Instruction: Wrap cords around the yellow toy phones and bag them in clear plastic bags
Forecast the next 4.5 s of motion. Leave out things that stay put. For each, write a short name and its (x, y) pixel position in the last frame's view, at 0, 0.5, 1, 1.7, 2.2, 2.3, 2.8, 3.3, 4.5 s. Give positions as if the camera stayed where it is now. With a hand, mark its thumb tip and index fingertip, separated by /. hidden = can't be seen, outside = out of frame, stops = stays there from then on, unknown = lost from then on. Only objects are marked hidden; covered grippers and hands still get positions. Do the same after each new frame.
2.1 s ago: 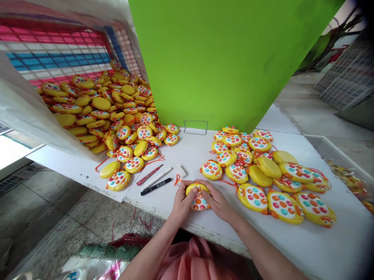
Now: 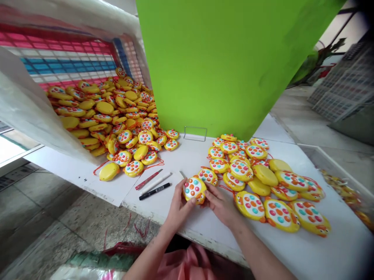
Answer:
yellow toy phone: (194, 190) (198, 200) (199, 199) (200, 200) (199, 202) (199, 202) (198, 200) (198, 202) (225, 158)
yellow toy phone: (141, 152) (141, 152) (141, 152) (141, 152) (141, 152) (141, 152) (141, 152) (141, 152) (175, 171)
left hand: (195, 199)/(187, 180) (197, 204)/(191, 182) (200, 207)/(193, 183) (203, 209)/(195, 185) (199, 202)/(196, 186) (198, 200)/(195, 187) (193, 198)/(192, 183) (196, 200)/(191, 181) (173, 170)/(171, 164)
right hand: (206, 191)/(201, 181) (207, 187)/(202, 182) (208, 187)/(201, 184) (206, 188)/(201, 185) (205, 189)/(199, 187) (204, 191)/(198, 187) (198, 202)/(197, 184) (202, 196)/(197, 186) (208, 189)/(202, 181)

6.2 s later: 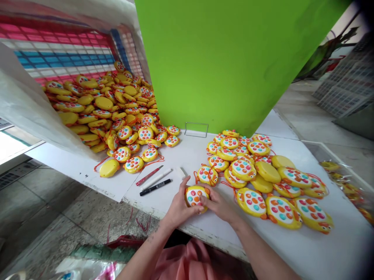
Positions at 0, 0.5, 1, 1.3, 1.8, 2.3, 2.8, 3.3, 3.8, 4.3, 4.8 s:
yellow toy phone: (197, 198) (198, 199) (198, 201) (197, 202) (196, 208) (196, 208) (196, 209) (196, 208) (204, 192) (231, 162) (215, 163)
left hand: (204, 207)/(189, 177) (198, 200)/(189, 178) (189, 192)/(190, 179) (191, 193)/(190, 178) (190, 192)/(197, 188) (189, 191)/(198, 189) (189, 191)/(198, 190) (189, 192)/(198, 190) (181, 190)/(191, 182) (157, 161)/(155, 154) (159, 158)/(150, 144)
right hand: (200, 196)/(195, 186) (201, 194)/(195, 188) (199, 197)/(194, 189) (198, 195)/(193, 188) (196, 201)/(191, 192) (197, 201)/(191, 194) (197, 201)/(192, 197) (196, 201)/(192, 196) (209, 184)/(205, 179) (241, 171)/(236, 164) (227, 176)/(225, 172)

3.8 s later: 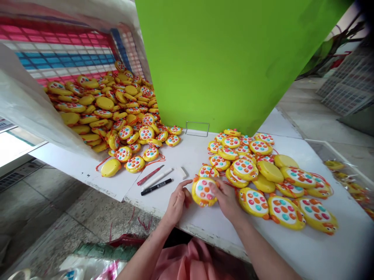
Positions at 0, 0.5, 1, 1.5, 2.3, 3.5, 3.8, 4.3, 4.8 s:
yellow toy phone: (205, 191) (232, 162) (216, 162) stops
yellow toy phone: (151, 154) (150, 153) (153, 153) (197, 185) (194, 192) (225, 162) (225, 179) stops
yellow toy phone: (110, 167) (110, 167) (110, 167) (110, 167) (110, 167) (110, 167) (110, 167) (113, 163) (126, 161)
left hand: (182, 190)/(192, 182) (157, 160)/(156, 154) (160, 158)/(151, 144) (194, 189)/(190, 176) (200, 202)/(190, 181) (188, 192)/(188, 181) (168, 181)/(167, 174) (129, 159)/(118, 156) (131, 160)/(128, 154)
right hand: (210, 183)/(206, 178) (242, 170)/(238, 164) (228, 175)/(226, 172) (199, 195)/(196, 181) (200, 193)/(196, 184) (220, 178)/(213, 172) (204, 190)/(199, 185) (201, 190)/(197, 185) (201, 194)/(196, 184)

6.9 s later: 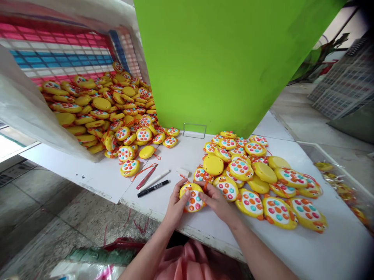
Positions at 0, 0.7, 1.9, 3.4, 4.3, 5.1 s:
yellow toy phone: (192, 198) (191, 193) (192, 194) (195, 194) (200, 189) (246, 140)
yellow toy phone: (130, 168) (130, 168) (130, 168) (130, 168) (130, 168) (158, 172)
left hand: (189, 191)/(187, 181) (185, 188)/(185, 180) (181, 186)/(185, 181) (202, 204)/(188, 179) (189, 194)/(183, 175) (166, 178)/(158, 163)
right hand: (200, 193)/(195, 183) (199, 194)/(198, 184) (199, 194)/(198, 184) (203, 189)/(197, 182) (209, 180)/(204, 174) (195, 201)/(189, 183)

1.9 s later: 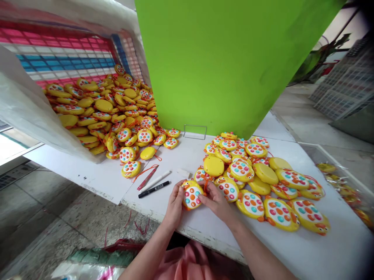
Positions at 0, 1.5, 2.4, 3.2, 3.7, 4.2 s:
yellow toy phone: (192, 194) (195, 195) (200, 190) (246, 141) stops
yellow toy phone: (131, 169) (131, 169) (131, 169) (159, 173) (190, 195) (188, 200)
left hand: (182, 187)/(186, 182) (203, 205)/(189, 180) (189, 195)/(184, 176) (167, 179)/(159, 164) (191, 197)/(181, 180) (183, 193)/(182, 182)
right hand: (200, 195)/(198, 185) (203, 190)/(198, 183) (210, 181)/(205, 175) (195, 201)/(190, 184) (199, 188)/(194, 183) (195, 197)/(192, 184)

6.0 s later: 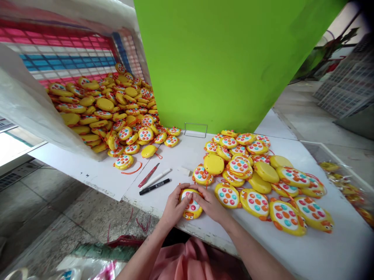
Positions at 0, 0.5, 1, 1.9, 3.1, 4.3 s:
yellow toy phone: (191, 203) (191, 203) (190, 194) stops
left hand: (190, 194)/(190, 186) (190, 194)/(190, 186) (188, 194)/(184, 181) (181, 190)/(180, 181) (184, 192)/(183, 183) (195, 202)/(183, 179)
right hand: (193, 194)/(188, 186) (193, 194)/(188, 186) (198, 188)/(193, 179) (195, 194)/(191, 183) stops

